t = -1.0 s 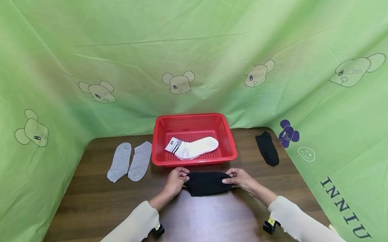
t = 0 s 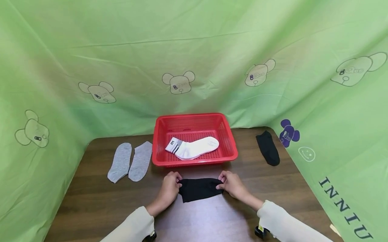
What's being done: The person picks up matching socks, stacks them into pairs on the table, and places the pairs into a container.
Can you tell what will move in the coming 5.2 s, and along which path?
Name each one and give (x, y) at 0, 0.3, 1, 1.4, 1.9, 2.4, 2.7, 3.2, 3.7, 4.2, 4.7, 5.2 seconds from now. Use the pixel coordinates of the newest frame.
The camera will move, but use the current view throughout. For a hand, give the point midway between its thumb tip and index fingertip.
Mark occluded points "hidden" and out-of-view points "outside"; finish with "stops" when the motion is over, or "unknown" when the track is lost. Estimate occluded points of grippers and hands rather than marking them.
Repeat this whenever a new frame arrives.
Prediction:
left hand: (184, 184) (185, 184) (191, 202) (191, 201) (191, 190) (187, 182) (187, 180) (186, 186) (184, 184) (182, 182) (182, 181) (184, 178)
right hand: (223, 186) (222, 184) (222, 192) (223, 192) (222, 183) (221, 180) (221, 182) (222, 176) (221, 181) (221, 180) (223, 182) (237, 172)

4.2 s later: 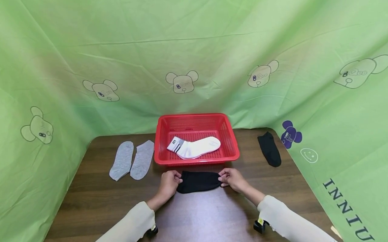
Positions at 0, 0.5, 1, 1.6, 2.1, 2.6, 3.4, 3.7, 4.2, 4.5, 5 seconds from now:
black ankle sock: (269, 149) (269, 149) (269, 149) (269, 149) (269, 149) (271, 151) (268, 154) (262, 159) (255, 167) (251, 172) (248, 178)
left hand: (184, 181) (184, 181) (186, 177) (175, 163) (171, 163) (171, 163) (171, 163) (171, 163) (171, 163) (171, 163) (181, 168)
right hand: (223, 180) (224, 182) (238, 172) (273, 157) (284, 161) (284, 164) (276, 163) (269, 169) (262, 178) (257, 185) (245, 193)

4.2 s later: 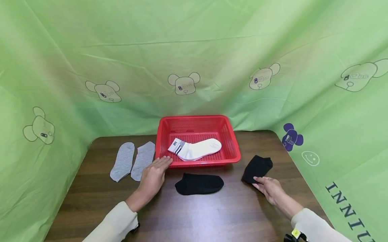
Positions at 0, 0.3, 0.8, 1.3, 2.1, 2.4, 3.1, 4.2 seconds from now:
black ankle sock: (256, 169) (252, 174) (249, 180) (248, 180) (253, 180) (254, 181) (239, 184) (207, 208)
left hand: (172, 165) (172, 165) (182, 170) (233, 183) (247, 185) (245, 185) (228, 190) (191, 206)
right hand: (263, 180) (258, 187) (246, 195) (262, 171) (264, 171) (265, 173) (255, 180) (229, 208)

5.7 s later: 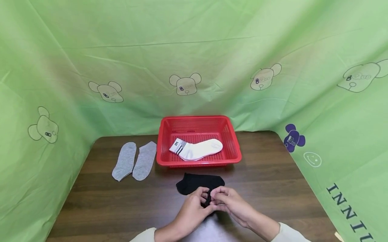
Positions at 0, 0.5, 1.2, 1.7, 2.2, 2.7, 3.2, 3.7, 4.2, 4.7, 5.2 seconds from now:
black ankle sock: (208, 200) (212, 207) (203, 207) (201, 208) (202, 208) (201, 189) (201, 184) (201, 184) (202, 186) (201, 183) (198, 152)
left hand: (218, 200) (218, 201) (188, 202) (187, 206) (187, 205) (187, 186) (186, 182) (187, 182) (187, 185) (187, 184) (182, 149)
right hand: (215, 197) (217, 203) (227, 205) (222, 207) (226, 208) (224, 185) (223, 180) (222, 179) (222, 185) (224, 177) (223, 148)

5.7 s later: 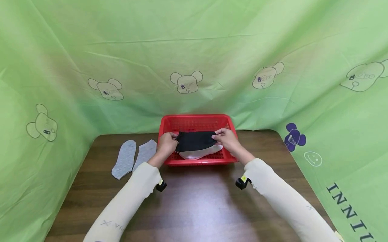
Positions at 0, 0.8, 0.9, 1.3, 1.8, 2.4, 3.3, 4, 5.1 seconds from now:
black ankle sock: (196, 141) (197, 148) stops
gray ankle sock: (144, 155) (144, 155) (144, 155) (144, 155) (144, 155) (146, 158) (152, 170) (169, 186) (175, 191)
left hand: (181, 139) (182, 145) (181, 145) (180, 138) (147, 170) (145, 179) (165, 186) (191, 198) (161, 178)
right hand: (217, 137) (217, 148) (217, 147) (219, 146) (237, 163) (239, 162) (238, 162) (238, 162) (188, 188)

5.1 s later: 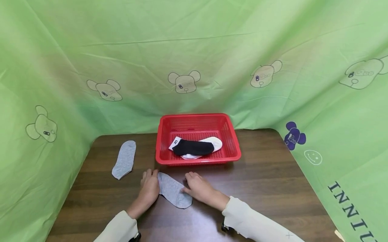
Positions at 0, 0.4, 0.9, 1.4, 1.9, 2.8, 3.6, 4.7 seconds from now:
gray ankle sock: (173, 190) (173, 191) (181, 186) (195, 188) (200, 193) stops
left hand: (160, 177) (159, 180) (167, 181) (179, 187) (184, 190) (184, 190) (187, 200) (187, 189)
right hand: (187, 188) (187, 192) (197, 187) (214, 184) (226, 188) (221, 196) (219, 197) (223, 189)

